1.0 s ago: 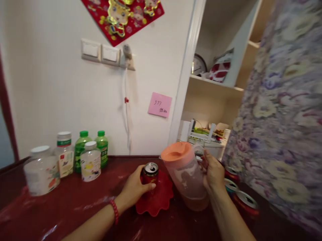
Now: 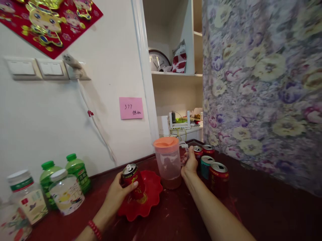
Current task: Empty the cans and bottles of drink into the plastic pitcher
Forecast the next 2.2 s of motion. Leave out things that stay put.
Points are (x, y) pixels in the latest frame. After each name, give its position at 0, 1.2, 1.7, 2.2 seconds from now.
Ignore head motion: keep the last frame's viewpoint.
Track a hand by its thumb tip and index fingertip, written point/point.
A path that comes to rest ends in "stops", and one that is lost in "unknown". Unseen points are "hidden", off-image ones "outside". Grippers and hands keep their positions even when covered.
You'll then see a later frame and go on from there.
clear plastic pitcher with orange lid: (169, 162) (171, 156) stops
dark red can with black rim: (133, 183) (135, 184) (139, 182) (143, 178)
left hand: (137, 180)/(129, 170) (139, 183)/(131, 171) (140, 183)/(133, 169) (144, 182)/(136, 166)
right hand: (191, 147)/(185, 154) (186, 143)/(187, 141) (132, 182)/(138, 154) (136, 187)/(142, 164)

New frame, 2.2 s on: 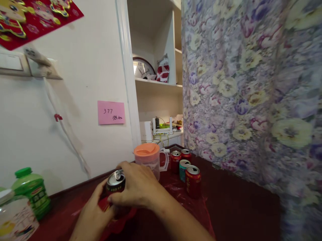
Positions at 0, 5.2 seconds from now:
left hand: (119, 195)/(112, 178) outside
right hand: (108, 202)/(118, 175) (106, 206)/(109, 200)

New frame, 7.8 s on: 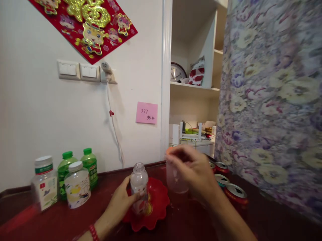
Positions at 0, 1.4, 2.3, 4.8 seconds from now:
clear plastic pitcher with orange lid: (177, 174) (177, 174) (172, 168) (116, 191)
left hand: (144, 189)/(139, 175) (142, 187)/(137, 175) (142, 188)/(136, 176) (144, 205)/(143, 181)
right hand: (157, 169)/(158, 172) (192, 155)/(190, 156) (192, 164)/(186, 169) (170, 136)/(182, 139)

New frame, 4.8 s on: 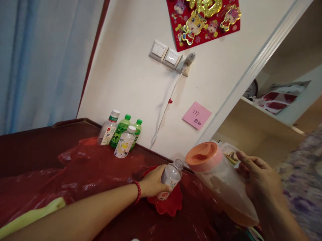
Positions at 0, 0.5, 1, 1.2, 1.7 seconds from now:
right hand: (237, 152)/(242, 162) (235, 150)/(242, 160) (232, 147)/(239, 156) stops

